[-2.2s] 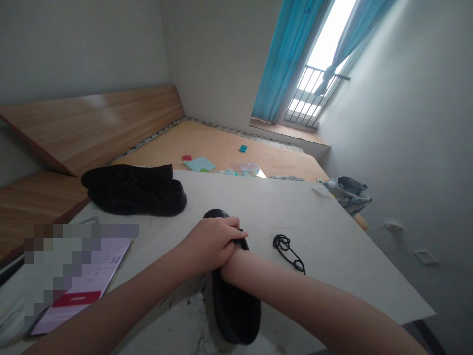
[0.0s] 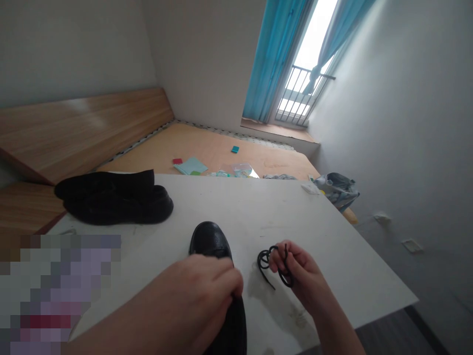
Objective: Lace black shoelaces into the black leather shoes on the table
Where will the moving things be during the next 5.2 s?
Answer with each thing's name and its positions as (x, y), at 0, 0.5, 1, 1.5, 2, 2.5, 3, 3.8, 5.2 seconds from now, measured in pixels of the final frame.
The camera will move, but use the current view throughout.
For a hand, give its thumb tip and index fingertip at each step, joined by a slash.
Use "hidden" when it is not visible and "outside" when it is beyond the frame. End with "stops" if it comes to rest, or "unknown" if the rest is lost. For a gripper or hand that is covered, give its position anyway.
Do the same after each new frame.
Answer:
black shoelace: (271, 262) (235, 219) (277, 241) (265, 277) (224, 257) (232, 264) (236, 265) (238, 271) (224, 217)
left hand: (223, 302)/(236, 305) (203, 211)/(198, 240) unknown
right hand: (284, 254)/(280, 264) (325, 229)/(318, 228) (411, 254)/(417, 259) (340, 248)/(341, 231) (228, 264)/(220, 270) (236, 273)/(236, 289) (237, 276)/(241, 290) (241, 270)/(238, 276) (267, 243)/(267, 253)

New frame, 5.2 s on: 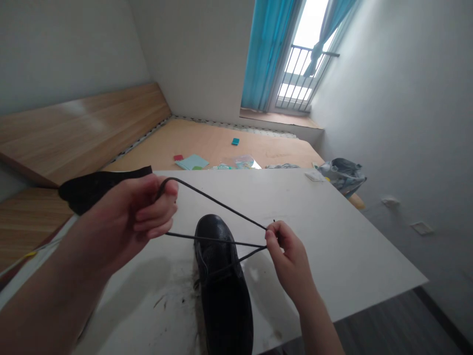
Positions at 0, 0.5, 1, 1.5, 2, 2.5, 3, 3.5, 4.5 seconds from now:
black shoelace: (222, 208) (221, 188) (254, 228) (238, 236) (235, 230) (231, 230) (229, 231) (221, 256) (201, 235)
black leather shoe: (224, 286) (224, 286) (224, 286) (227, 284) (227, 281) (224, 282) (223, 282) (192, 284) (196, 278)
left hand: (165, 184)/(171, 197) (99, 155)/(106, 159) (179, 202)/(188, 200) (233, 232)/(224, 249) (229, 238)/(227, 246) (229, 237)/(226, 247) (225, 242)/(226, 246) (218, 232)/(235, 220) (189, 218)/(196, 217)
right hand: (268, 232)/(268, 242) (322, 223)/(330, 241) (349, 240)/(346, 224) (255, 239)/(251, 247) (243, 243)/(239, 247) (242, 243)/(242, 249) (236, 241)/(235, 250) (259, 229)/(254, 252) (216, 239)/(200, 232)

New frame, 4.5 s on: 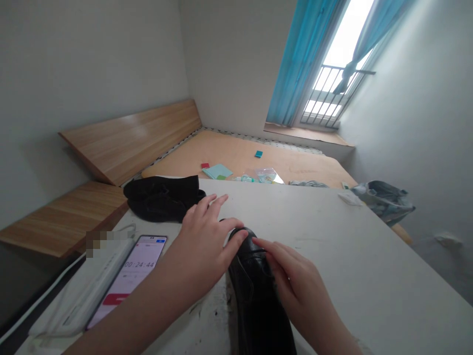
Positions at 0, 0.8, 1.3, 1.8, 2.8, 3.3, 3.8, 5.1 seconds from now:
black shoelace: (254, 250) (242, 263) (229, 251) (229, 253) (248, 258) (247, 210) (285, 288) (279, 264)
black leather shoe: (259, 296) (258, 301) (255, 300) (255, 300) (264, 305) stops
left hand: (246, 232)/(246, 231) (239, 263)/(237, 271) (225, 261)/(218, 278) (225, 266)/(223, 282) (220, 266)/(221, 275) (223, 216)/(233, 186) (280, 287)/(299, 297) (279, 268)/(280, 274)
right hand: (268, 257)/(251, 247) (246, 268)/(246, 272) (248, 274)/(245, 273) (251, 274)/(244, 272) (265, 254)/(261, 260) (266, 269)/(265, 278) (311, 300)/(309, 323) (287, 266)/(287, 267)

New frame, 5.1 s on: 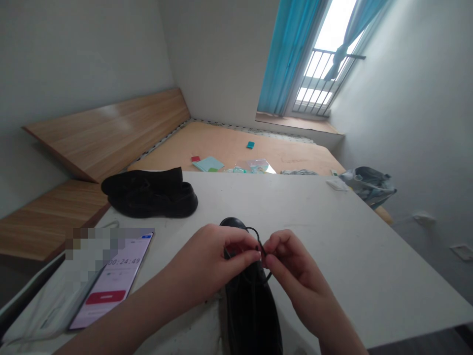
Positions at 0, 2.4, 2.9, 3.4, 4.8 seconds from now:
black shoelace: (260, 250) (253, 300) (257, 204) (246, 209) (258, 248)
black leather shoe: (251, 293) (247, 293) (248, 291) (246, 276) (250, 278)
left hand: (260, 255)/(262, 260) (245, 292)/(248, 243) (245, 237)/(243, 247) (213, 186)/(225, 195) (254, 252)/(253, 259)

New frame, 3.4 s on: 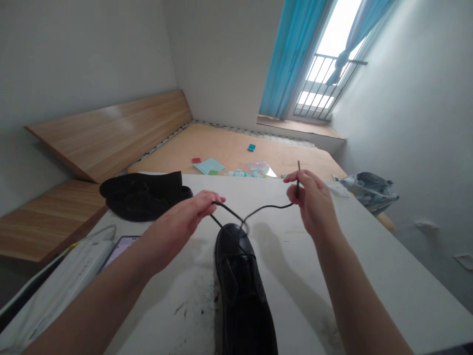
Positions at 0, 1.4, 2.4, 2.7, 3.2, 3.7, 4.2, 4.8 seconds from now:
black shoelace: (245, 219) (257, 259) (258, 250) (268, 278) (230, 264) (225, 264) (229, 262) (259, 260)
left hand: (213, 196)/(224, 205) (253, 263)/(252, 270) (253, 253)/(258, 268) (223, 236)/(206, 262) (222, 275)/(216, 283) (207, 275)/(200, 291) (219, 269)/(212, 283) (234, 257)/(243, 255)
right hand: (295, 173)/(290, 184) (261, 266)/(260, 272) (277, 275)/(269, 307) (363, 270)/(355, 296) (235, 278)/(235, 279) (238, 278)/(228, 270) (243, 274)/(226, 270) (267, 251)/(263, 264)

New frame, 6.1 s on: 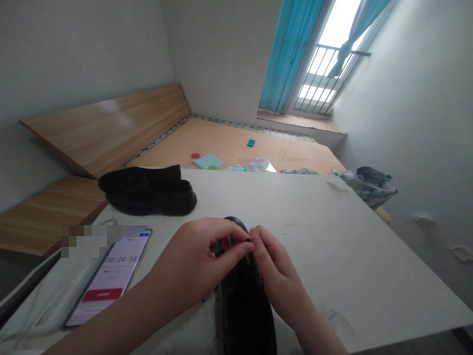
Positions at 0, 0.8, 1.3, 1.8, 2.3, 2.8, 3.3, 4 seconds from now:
black shoelace: (248, 245) (267, 265) (253, 231) (247, 244) (246, 226) (254, 246) (253, 249) (259, 254)
left hand: (249, 244)/(250, 250) (237, 271)/(256, 236) (248, 285)/(251, 250) unknown
right hand: (250, 234)/(251, 259) (284, 269)/(284, 283) (259, 204)/(264, 230) (245, 239)/(259, 279) (246, 195)/(253, 218) (297, 196)/(289, 202) (268, 263)/(266, 271) (263, 264)/(259, 268)

